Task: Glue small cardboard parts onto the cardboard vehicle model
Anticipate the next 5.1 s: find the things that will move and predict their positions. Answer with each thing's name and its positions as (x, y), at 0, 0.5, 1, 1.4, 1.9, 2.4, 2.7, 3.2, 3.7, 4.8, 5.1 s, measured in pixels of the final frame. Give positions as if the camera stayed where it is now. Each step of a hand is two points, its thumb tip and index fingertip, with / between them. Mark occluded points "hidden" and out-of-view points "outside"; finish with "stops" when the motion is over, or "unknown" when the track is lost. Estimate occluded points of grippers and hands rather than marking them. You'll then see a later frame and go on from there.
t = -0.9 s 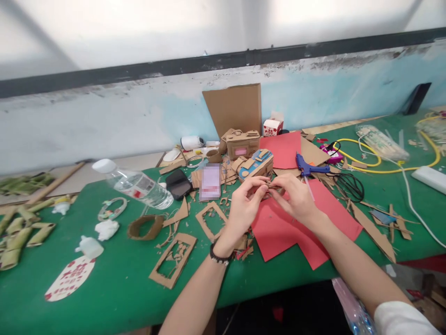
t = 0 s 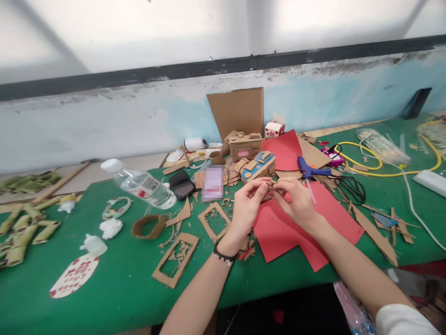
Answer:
small cardboard frame piece: (270, 188) (271, 189) (269, 187) (265, 188) (262, 182) (274, 189) (274, 189) (284, 212) (241, 195) (285, 249) (269, 219)
red and yellow handled scissors: hidden hidden hidden hidden hidden (232, 203) (232, 203) (232, 203) (251, 212) (249, 182) (276, 180)
cardboard vehicle model with blue roof: (259, 167) (259, 167) (259, 167) (259, 167) (259, 167) (259, 167) (259, 167) (259, 167) (259, 167) (252, 183) (254, 174)
left hand: (270, 184)/(270, 187) (271, 185)/(271, 189) (268, 184)/(268, 190) (265, 182)/(265, 186) (263, 180)/(267, 183) (275, 188)/(275, 189) (274, 188)/(272, 191) (284, 211)/(284, 215) (242, 196)/(242, 194) (287, 248)/(286, 251) (270, 217)/(267, 221)
right hand: (274, 191)/(272, 186) (275, 190)/(272, 188) (274, 194)/(267, 190) (270, 202)/(263, 200) (288, 181)/(286, 172) (279, 185)/(276, 184) (325, 159)/(320, 155) (300, 175)/(294, 175) (257, 209)/(265, 201) (256, 186)/(258, 171) (268, 184)/(270, 173)

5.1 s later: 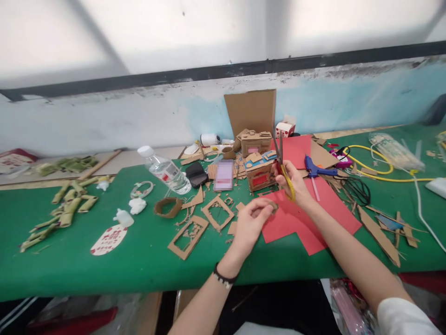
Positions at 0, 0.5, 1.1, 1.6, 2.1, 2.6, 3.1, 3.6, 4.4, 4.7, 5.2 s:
small cardboard frame piece: (274, 207) (258, 160) (254, 163) (258, 166) stops
red and yellow handled scissors: (282, 167) (272, 173) (263, 177) (260, 176) (261, 178) (261, 178) (263, 178) (263, 179) stops
left hand: (274, 205)/(272, 209) (259, 159)/(257, 162) (255, 162)/(254, 165) (259, 165)/(257, 170) stops
right hand: (275, 175)/(277, 167) (267, 184)/(274, 181) (260, 189)/(270, 187) (257, 189)/(265, 188) (257, 189)/(265, 190) stops

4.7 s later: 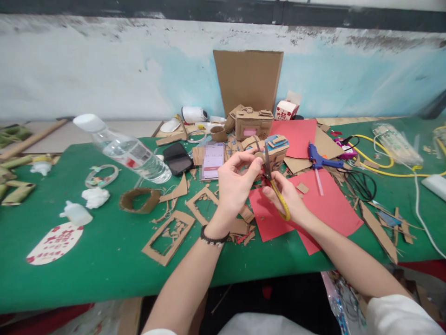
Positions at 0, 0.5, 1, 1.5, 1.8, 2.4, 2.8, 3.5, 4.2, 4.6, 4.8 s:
small cardboard frame piece: (260, 158) (259, 158) (258, 159) (259, 157) (188, 137) (279, 166) (288, 172) (283, 172) (278, 169) stops
red and yellow handled scissors: (270, 177) (270, 177) (269, 177) (290, 167) (266, 181) (263, 198) stops
left hand: (266, 158)/(257, 164) (265, 158)/(257, 164) (264, 159)/(257, 164) (266, 158)/(258, 164) (200, 138)/(198, 146) (276, 168)/(270, 172) (289, 181)/(285, 173) (288, 180)/(281, 165) (282, 177)/(275, 162) stops
right hand: (258, 188)/(265, 185) (258, 188)/(267, 186) (256, 190)/(270, 191) (275, 172)/(282, 178) (265, 189)/(270, 182) (281, 176)/(278, 165) (292, 164)/(286, 163) (288, 165)/(287, 164) (285, 171)/(278, 165) stops

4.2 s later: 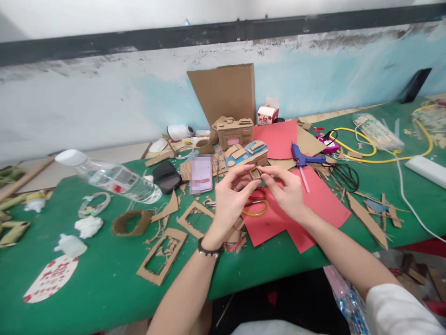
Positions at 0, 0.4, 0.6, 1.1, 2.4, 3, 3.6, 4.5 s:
blue hot glue gun: (300, 157) (300, 157) (300, 157) (300, 157) (300, 157) (301, 158) (322, 135) (295, 165)
left hand: (261, 181)/(254, 168) (261, 181)/(254, 168) (262, 181)/(255, 169) (262, 180)/(256, 167) (261, 182)/(260, 169) (261, 181)/(255, 170) (248, 180)/(247, 168) (251, 178)/(251, 163)
right hand: (262, 176)/(256, 170) (264, 178)/(257, 172) (265, 178)/(257, 173) (264, 178)/(257, 174) (276, 162)/(276, 162) (316, 163)/(308, 154) (317, 146)/(322, 136) (288, 168)/(290, 183)

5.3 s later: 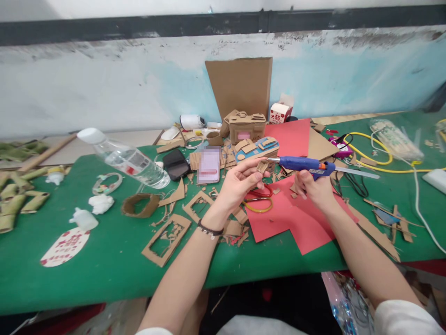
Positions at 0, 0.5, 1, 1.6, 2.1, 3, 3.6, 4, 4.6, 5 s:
blue hot glue gun: (305, 165) (305, 165) (305, 165) (305, 166) (305, 166) (305, 171) (303, 174) stops
left hand: (264, 175)/(264, 161) (264, 175)/(265, 160) (263, 174)/(264, 159) (262, 174)/(262, 159) (263, 174)/(261, 160) (261, 171)/(253, 160) (264, 175)/(257, 160) stops
right hand: (298, 169)/(305, 185) (297, 169)/(305, 186) (298, 169)/(305, 186) (297, 170)/(304, 185) (296, 171)/(304, 186) (299, 178)/(296, 189) (296, 180)/(297, 191) (295, 180)/(292, 186) (295, 180)/(294, 189) (295, 181)/(295, 189)

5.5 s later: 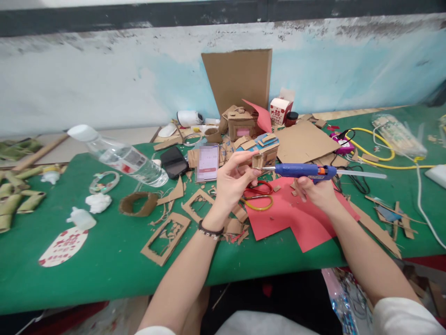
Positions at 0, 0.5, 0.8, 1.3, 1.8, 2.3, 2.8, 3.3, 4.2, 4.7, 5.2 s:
blue hot glue gun: (305, 171) (305, 170) (306, 170) (309, 166) (309, 167) (309, 168) (311, 166) (312, 165) (310, 140) (305, 152) (305, 154)
right hand: (295, 177)/(298, 187) (295, 176)/(299, 188) (296, 175)/(302, 189) (306, 170)/(294, 180) (306, 172)/(294, 183) (301, 172)/(301, 190) (302, 171)/(304, 188) (303, 169)/(306, 189) (307, 152)/(309, 141) (323, 149)/(313, 141) (277, 187)/(276, 187)

